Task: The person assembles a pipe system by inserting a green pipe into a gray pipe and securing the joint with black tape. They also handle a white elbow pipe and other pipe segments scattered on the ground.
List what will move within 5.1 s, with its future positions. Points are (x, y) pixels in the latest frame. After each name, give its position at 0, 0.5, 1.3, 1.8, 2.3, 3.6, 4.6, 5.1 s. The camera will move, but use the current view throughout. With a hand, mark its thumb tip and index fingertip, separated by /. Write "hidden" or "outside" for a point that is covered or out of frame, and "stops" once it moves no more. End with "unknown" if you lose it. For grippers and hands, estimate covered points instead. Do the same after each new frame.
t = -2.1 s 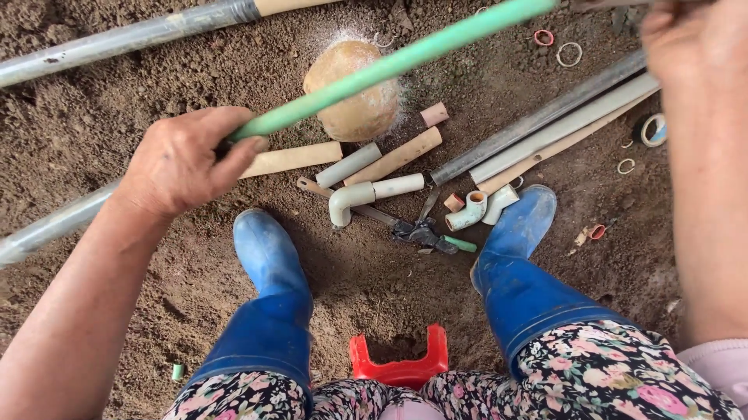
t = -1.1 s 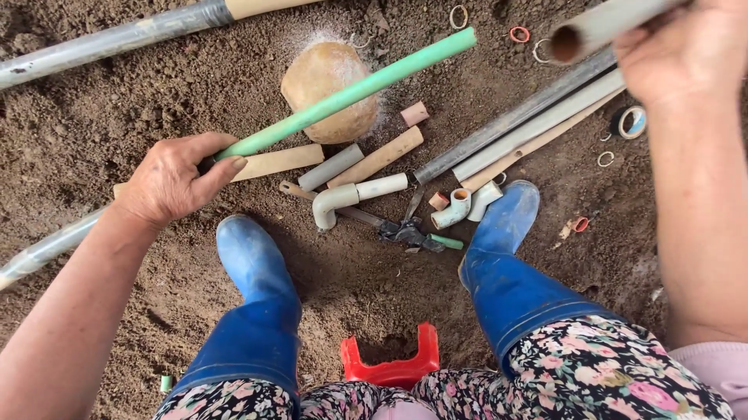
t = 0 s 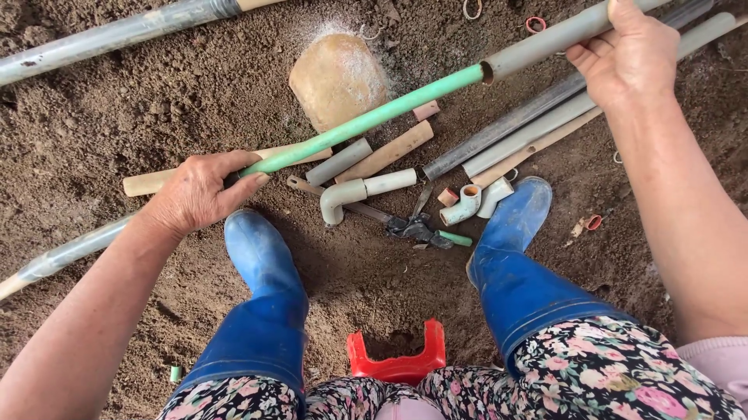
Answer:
green pipe: (365, 123) (365, 127) (374, 106) (382, 121) (389, 131) hidden hidden hidden
long dark gray pipe with pinkish extension: (99, 238) (99, 248) (118, 224) (131, 220) (166, 219) (192, 185) (199, 123) (203, 120)
long light gray pipe: (579, 29) (579, 29) (590, 14) (572, 36) (563, 48) (545, 36) (554, 29) (557, 29)
left hand: (261, 177)/(264, 160) (263, 187)/(266, 174) (291, 154)/(290, 152) (337, 149)/(320, 158) (325, 188)/(310, 141) (361, 135)/(351, 109) (349, 109)/(357, 54) (358, 104)/(372, 52)
right hand: (600, 6)/(608, 7) outside/(605, 7) (552, 12)/(545, 25) (454, 79)/(446, 90) (450, 92)/(446, 99) (433, 77)/(438, 80) (459, 73)/(459, 46) (462, 71)/(470, 40)

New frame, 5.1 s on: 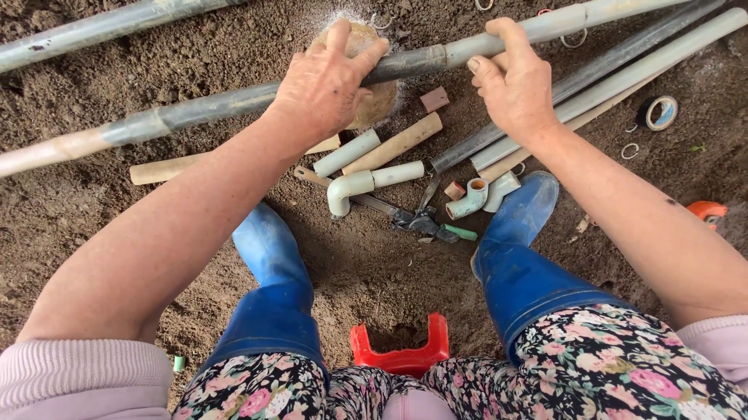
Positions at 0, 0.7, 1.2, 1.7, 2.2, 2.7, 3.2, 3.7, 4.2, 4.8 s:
long light gray pipe: (573, 19) (575, 11) outside stops
strip of black tape: (418, 223) (418, 223) (418, 223) (407, 222) (412, 210) (444, 145) outside outside outside (500, 54)
left hand: (367, 94)/(383, 41) (368, 98)/(374, 28) (333, 121)/(333, 80) (350, 189)/(352, 172) (377, 198)/(385, 163) (439, 184)/(440, 145) (478, 43)/(470, 35) (413, 99)/(427, 90) (449, 109)/(441, 101) (486, 78)/(482, 42)
right hand: (474, 62)/(483, 30) (479, 70)/(501, 16) (536, 84)/(534, 81) (423, 241)/(414, 218) (412, 201)/(408, 194) (456, 103)/(438, 100) outside outside (572, 2)/outside (484, 68)/(487, 70)

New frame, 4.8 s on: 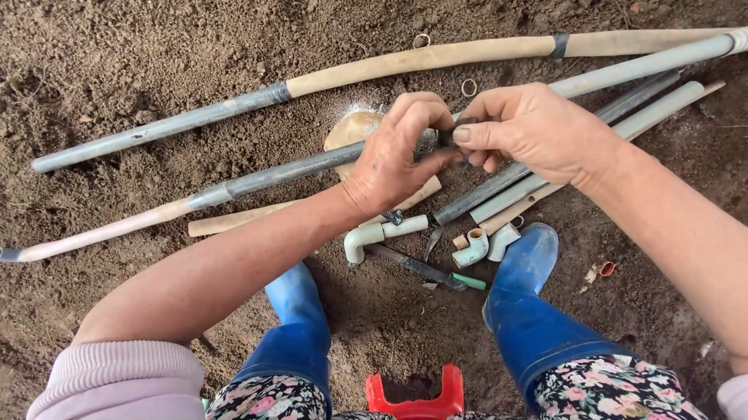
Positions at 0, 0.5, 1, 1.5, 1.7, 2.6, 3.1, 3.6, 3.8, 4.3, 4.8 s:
long light gray pipe: (590, 82) (590, 82) (611, 82) (589, 75) (588, 78) (584, 90) (579, 89) (579, 91) (580, 89) (574, 90) (574, 90)
strip of black tape: (450, 134) (438, 134) (457, 186) (409, 130) (412, 128) (413, 130) (420, 131) (431, 148) (434, 142) stops
left hand: (456, 148)/(446, 125) (428, 129)/(433, 134) (440, 169)/(449, 183) (406, 139)/(400, 144) (409, 138)/(403, 138) (417, 144)/(411, 140) (419, 145)/(413, 142) (426, 158)/(426, 157) (426, 141)/(429, 145) (430, 133)/(427, 133) (431, 135)/(428, 125)
right hand: (453, 141)/(456, 142) (484, 96)/(482, 102) (482, 127)/(474, 98) (463, 139)/(455, 108) (464, 135)/(456, 113) (466, 137)/(456, 119) (451, 148)/(423, 124) (454, 140)/(427, 124) stops

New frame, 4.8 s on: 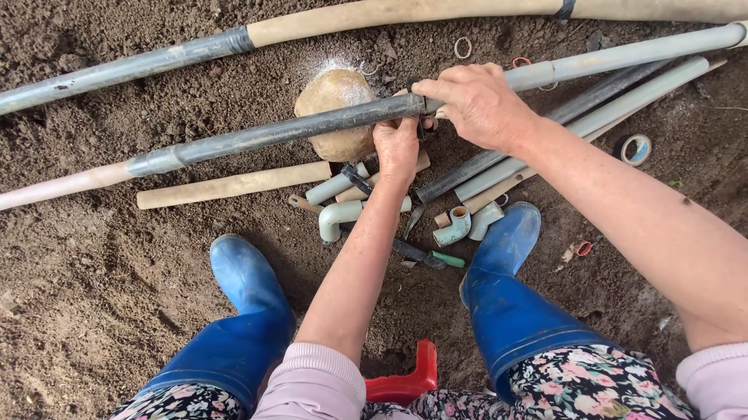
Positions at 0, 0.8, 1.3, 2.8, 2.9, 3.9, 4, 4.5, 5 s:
strip of black tape: (422, 117) (435, 130) (430, 127) (429, 122) (428, 122) (430, 126) (431, 127) (432, 127) (423, 124)
left hand: (418, 105)/(414, 93) (428, 132)/(428, 120) (426, 126)/(425, 119) (421, 133)/(424, 120) (420, 130)/(427, 118) (422, 111)/(420, 104) (424, 109)/(421, 101) (427, 114)/(424, 102) (412, 100)/(426, 95)

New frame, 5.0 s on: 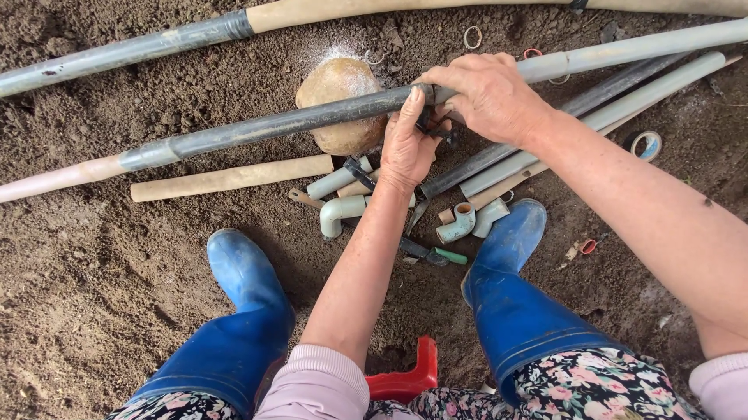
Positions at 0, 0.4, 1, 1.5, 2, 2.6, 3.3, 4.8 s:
strip of black tape: (429, 117) (431, 113) (436, 101) (432, 97) (432, 117) (438, 92) (432, 87) (426, 88)
left hand: (418, 92)/(432, 86) (420, 94)/(425, 77) (425, 96)/(429, 87) (429, 102)/(433, 104) (436, 134)/(429, 132) (434, 79)/(435, 68) (426, 57)/(420, 47) (433, 102)/(423, 60)
right hand: (452, 106)/(420, 86) (456, 105)/(428, 62) (440, 108)/(418, 85) (443, 102)/(423, 81) (438, 107)/(424, 83) (447, 92)/(441, 103) (436, 87)/(435, 98) (438, 85)/(437, 97)

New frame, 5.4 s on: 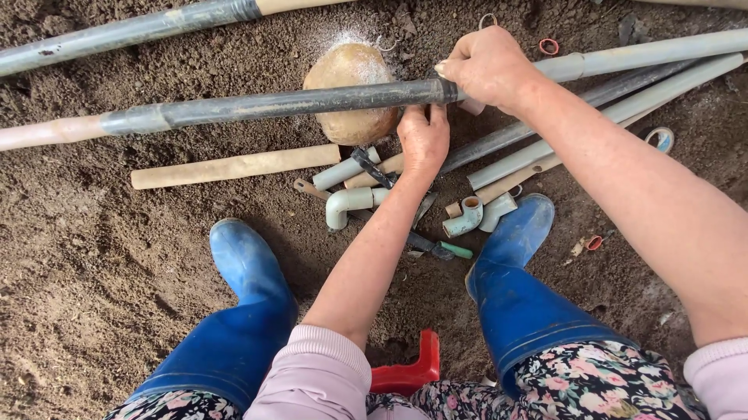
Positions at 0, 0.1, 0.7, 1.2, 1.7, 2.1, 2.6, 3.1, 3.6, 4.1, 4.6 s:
long dark gray pipe with pinkish extension: (205, 111) (203, 111) (205, 114) (202, 116) (215, 126) (213, 119) (212, 116) stops
strip of black tape: (445, 92) (446, 92) (446, 91) (445, 92) (453, 77) (464, 75) (447, 82) (448, 73) (448, 83) (441, 86) (437, 72)
left hand: (435, 99)/(437, 113) (435, 100)/(436, 116) (442, 113)/(440, 124) (449, 120)/(444, 133) (456, 79)/(459, 107) (456, 46)/(460, 75) (462, 93)/(449, 115) (448, 89)/(441, 84) (448, 91)/(440, 80) (453, 93)/(443, 74) (442, 80)/(435, 62)
right hand: (441, 69)/(450, 85) (441, 68)/(450, 85) (450, 101)/(439, 83) (449, 100)/(439, 79) (455, 89)/(443, 72) (453, 92)/(459, 91) (453, 71)/(453, 85) (447, 67)/(454, 77) (450, 66)/(439, 73) (433, 54)/(425, 84) (498, 19)/(509, 42)

